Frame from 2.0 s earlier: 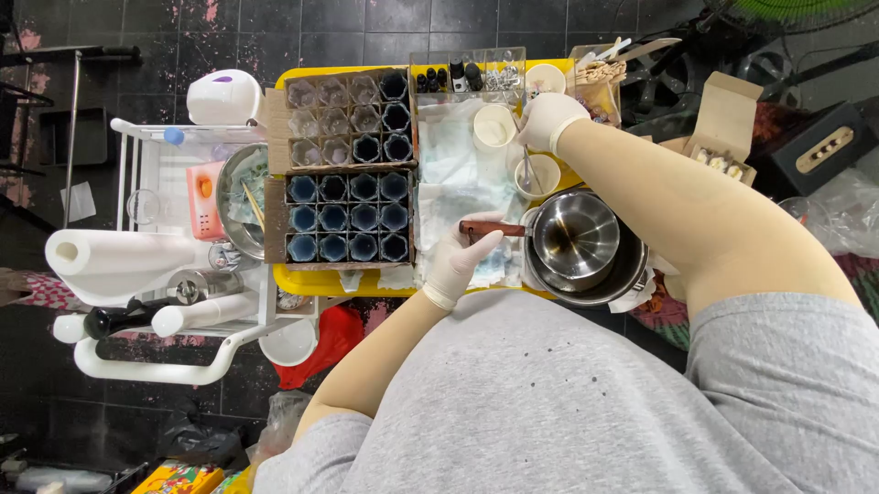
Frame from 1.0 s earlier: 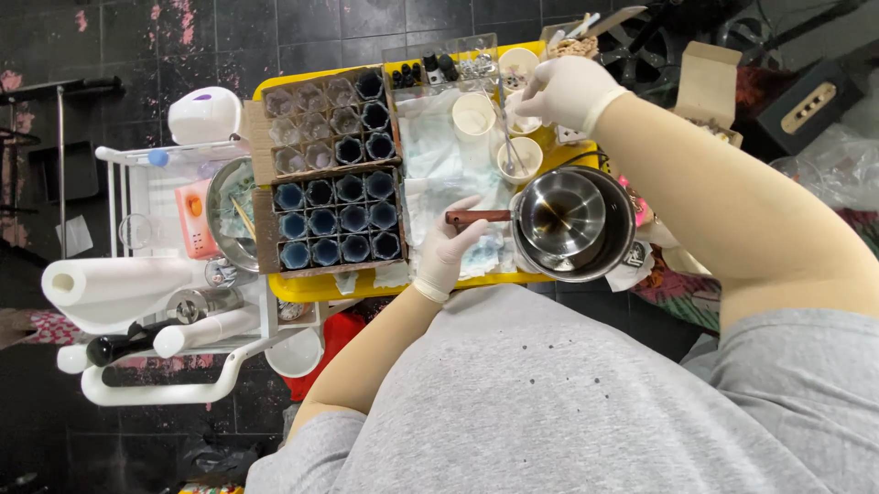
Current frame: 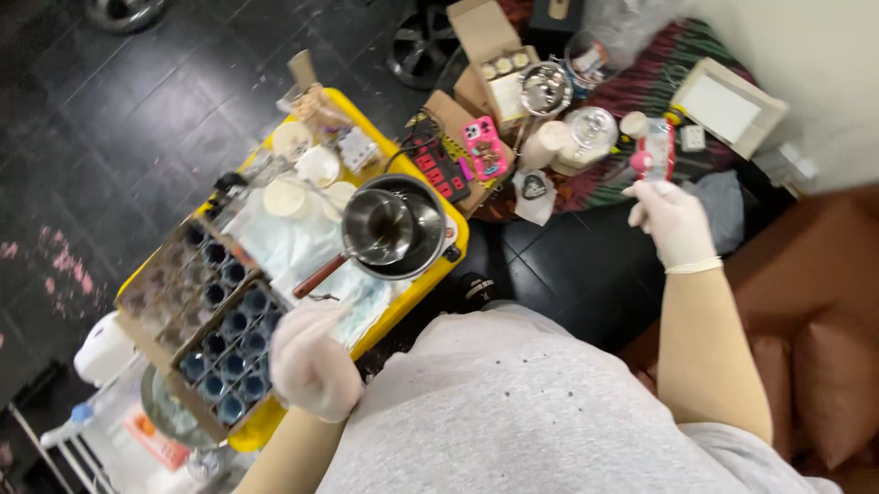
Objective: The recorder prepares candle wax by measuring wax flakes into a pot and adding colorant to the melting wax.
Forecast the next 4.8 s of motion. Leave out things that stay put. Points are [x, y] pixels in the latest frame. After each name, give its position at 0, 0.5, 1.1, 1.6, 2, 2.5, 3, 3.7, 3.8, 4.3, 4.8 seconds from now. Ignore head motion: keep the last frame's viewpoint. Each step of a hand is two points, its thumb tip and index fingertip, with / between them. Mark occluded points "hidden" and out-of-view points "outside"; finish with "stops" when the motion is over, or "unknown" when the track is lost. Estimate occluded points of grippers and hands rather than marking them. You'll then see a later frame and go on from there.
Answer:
glass jar of wax flakes: [584, 140] [584, 140] [568, 184] [580, 180] [586, 175] [594, 147] [469, 241] [357, 312] [318, 339] [265, 418] [316, 389]
glass jar lid: [592, 129] [592, 129] [575, 177] [588, 172] [597, 168] [615, 139] [552, 210] [395, 305] [338, 326] [233, 402] [259, 408]
left hand: [312, 345]/[299, 334] [507, 227]/[521, 218] [493, 220]/[500, 218] [499, 229]/[504, 227] [501, 223]/[508, 222] [500, 218]/[506, 224] [460, 182]/[500, 178] [316, 247]/[359, 227] [252, 282]/[317, 262] [293, 260]/[333, 249] [304, 247]/[335, 241]
right hand: [640, 189]/[628, 197] [605, 150]/[610, 151] [566, 199]/[578, 162] [577, 206]/[579, 160] [579, 202]/[594, 154] [605, 191]/[596, 115] [551, 276]/[525, 161] [449, 360]/[366, 236] [404, 383]/[292, 262] [298, 449]/[190, 368] [335, 441]/[234, 382]

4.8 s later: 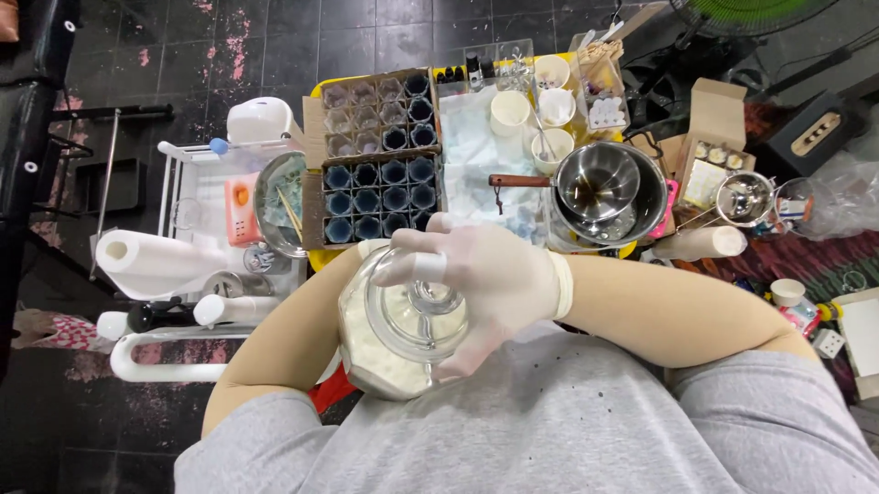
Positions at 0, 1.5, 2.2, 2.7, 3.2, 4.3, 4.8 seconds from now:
glass jar of wax flakes: [400, 331] [419, 336] [419, 332] [408, 336] [406, 333] [420, 323] [426, 317]
glass jar lid: [419, 305] [465, 218] [495, 249] [496, 229] [498, 224] [506, 222] [514, 218]
metal spoon: [426, 333] [427, 334] [426, 333] [424, 381] [447, 359] hidden hidden
left hand: [415, 207]/[439, 214] [465, 255]/[494, 270] [464, 248]/[482, 251] [468, 248]/[481, 245] [470, 243]/[485, 244] [473, 238]/[495, 234] [475, 232]/[495, 228]
right hand: [449, 371]/[388, 277] [490, 271]/[424, 176] [536, 265]/[487, 198] [440, 339]/[434, 333] [444, 340]/[432, 339] [445, 314]/[420, 307] [417, 286]/[424, 277]

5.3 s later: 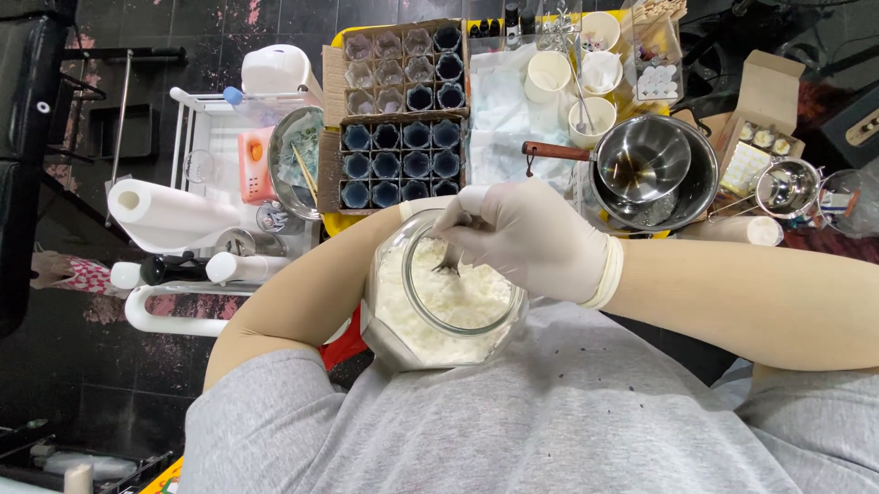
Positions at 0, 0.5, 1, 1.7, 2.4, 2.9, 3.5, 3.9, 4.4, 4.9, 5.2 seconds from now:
glass jar of wax flakes: [442, 292] [450, 299] [491, 303] [517, 314] [501, 316] [484, 323] [478, 327] [482, 326] [488, 321] stops
glass jar lid: [542, 244] [543, 275] [585, 265] [602, 259] [588, 261] [558, 257] [550, 253] [557, 252] [564, 249] [559, 226] [570, 218]
metal spoon: [452, 255] [496, 236] [574, 230] [596, 233] [653, 173] [671, 148] [646, 179] [651, 209] [680, 157] [567, 277] [529, 293]
left hand: [496, 206]/[515, 206] [503, 213]/[519, 214] [533, 216]/[547, 215] [564, 236]/[578, 233] [549, 235]/[563, 244] [536, 253]/[541, 257] [528, 253]/[531, 255] [535, 250]/[540, 252] [544, 247]/[548, 249] [547, 247]/[550, 249] [531, 253]/[549, 236]
right hand: [447, 242]/[441, 236] [503, 203]/[493, 203] [583, 195]/[570, 192] [598, 196]/[584, 196] [684, 124]/[674, 118] [710, 105]/[706, 102] [660, 171]/[661, 163] [681, 220]/[661, 218] [734, 138]/[737, 142] [607, 283]/[597, 285] [526, 302]/[515, 290]

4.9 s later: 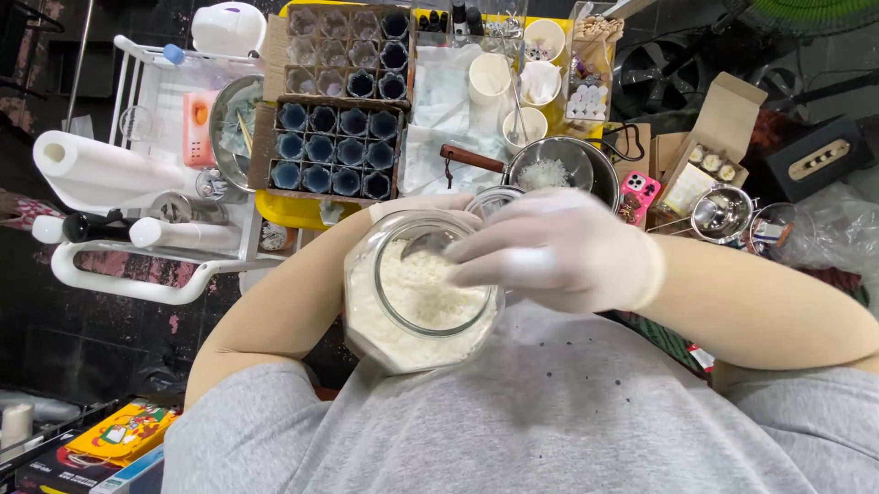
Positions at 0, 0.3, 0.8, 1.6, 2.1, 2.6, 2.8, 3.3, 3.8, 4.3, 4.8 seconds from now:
glass jar of wax flakes: [420, 292] [421, 288] [422, 290] [412, 277] [418, 276] [422, 275] [418, 276] [388, 289] [375, 287] [375, 282] [382, 285]
glass jar lid: [494, 204] [511, 199] [508, 219] [503, 248] [506, 235] [510, 231] [505, 228] [463, 226] [450, 219] [453, 213] [460, 217]
metal spoon: [442, 247] [421, 263] [421, 262] [425, 208] [439, 196] [454, 185] [469, 173] [578, 107] [565, 150] [550, 184] [563, 161]
left hand: [478, 224]/[486, 228] [468, 230]/[491, 215] [468, 205]/[487, 207] [466, 202]/[482, 206] [467, 209]/[482, 210] [466, 215]/[484, 209] [465, 219]/[484, 211] [445, 225]/[447, 228] [428, 218]/[434, 222] [434, 213]/[439, 217] [437, 216]/[443, 220]
right hand: [485, 257]/[467, 257] [417, 271]/[408, 258] [408, 246]/[405, 239] [422, 178]/[413, 171] [439, 158]/[432, 154] [456, 146]/[447, 146] [479, 124]/[471, 122] [608, 55]/[603, 53] [584, 132]/[582, 126] [586, 196]/[567, 194] [592, 174]/[592, 172]

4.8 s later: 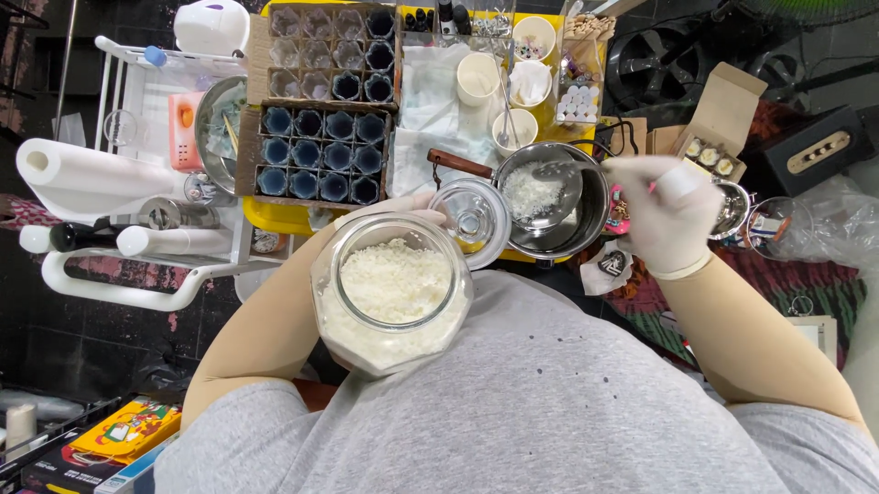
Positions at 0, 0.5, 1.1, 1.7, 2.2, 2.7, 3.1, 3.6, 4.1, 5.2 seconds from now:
glass jar of wax flakes: [391, 294] [409, 295] [404, 293] [415, 290] [417, 294] [415, 294] [402, 299] [364, 303] [371, 302] [395, 296]
glass jar lid: [470, 224] [480, 200] [493, 233] [504, 260] [500, 255] [497, 249] [490, 251] [437, 228] [444, 225] [477, 207]
metal spoon: [577, 167] [411, 264] [409, 269] [431, 242] [437, 229] [446, 219] [515, 159] [559, 146] [545, 181] [372, 266]
left hand: [447, 223]/[452, 227] [461, 222]/[477, 218] [435, 227]/[460, 209] [412, 224]/[434, 212] [442, 218]/[465, 208] [456, 227]/[481, 222] [446, 219]/[460, 221] [410, 226]/[421, 230] [419, 225]/[429, 225] [446, 219]/[462, 217]
right hand: [606, 181]/[607, 180] [455, 294]/[430, 282] [387, 251]/[382, 242] [423, 203]/[410, 199] [429, 190]/[422, 189] [445, 175]/[436, 172] [533, 107]/[526, 99] [582, 115]/[578, 113] [590, 201]/[572, 203] [384, 287]/[371, 278]

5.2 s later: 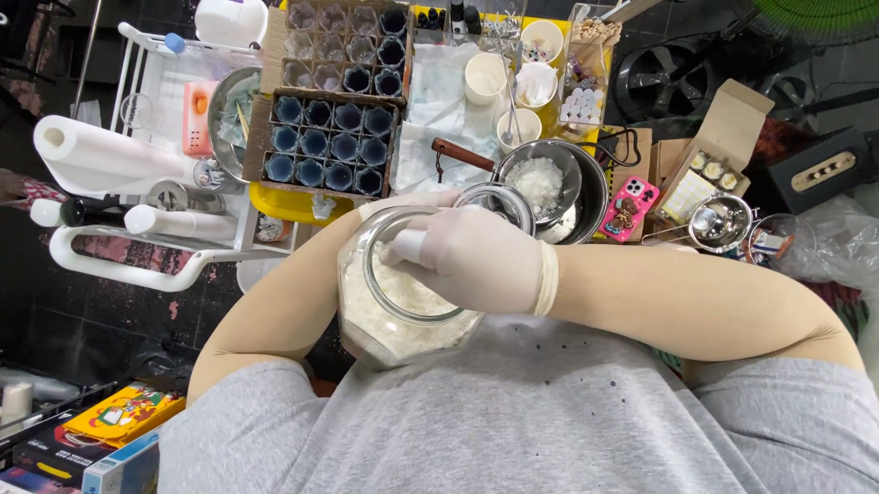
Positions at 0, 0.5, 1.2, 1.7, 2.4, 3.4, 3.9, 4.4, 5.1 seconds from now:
glass jar of wax flakes: [408, 288] [425, 285] [434, 283] [435, 283] [392, 293] [401, 281] [393, 283] [399, 288] [392, 282]
glass jar lid: [494, 204] [506, 224] [521, 250] [523, 241] [469, 227] [486, 219] [484, 224] [489, 237] [498, 214]
metal spoon: [394, 252] [430, 250] [470, 219] [484, 205] [587, 132] [584, 172] [594, 193] [474, 239] [380, 262]
left hand: [463, 215]/[478, 214] [460, 213]/[473, 213] [480, 219]/[488, 222] [487, 216]/[499, 217] [447, 225]/[458, 222] [464, 212]/[472, 213] [460, 219]/[468, 221] [463, 230]/[468, 233] [466, 222]/[480, 225]
right hand: [405, 274]/[392, 264] [417, 233]/[410, 226] [473, 175]/[462, 170] [489, 167]/[479, 163] [617, 95]/[611, 94] [630, 210]/[609, 197] [626, 222]/[603, 218] [549, 239]/[541, 233] [418, 308]/[384, 311]

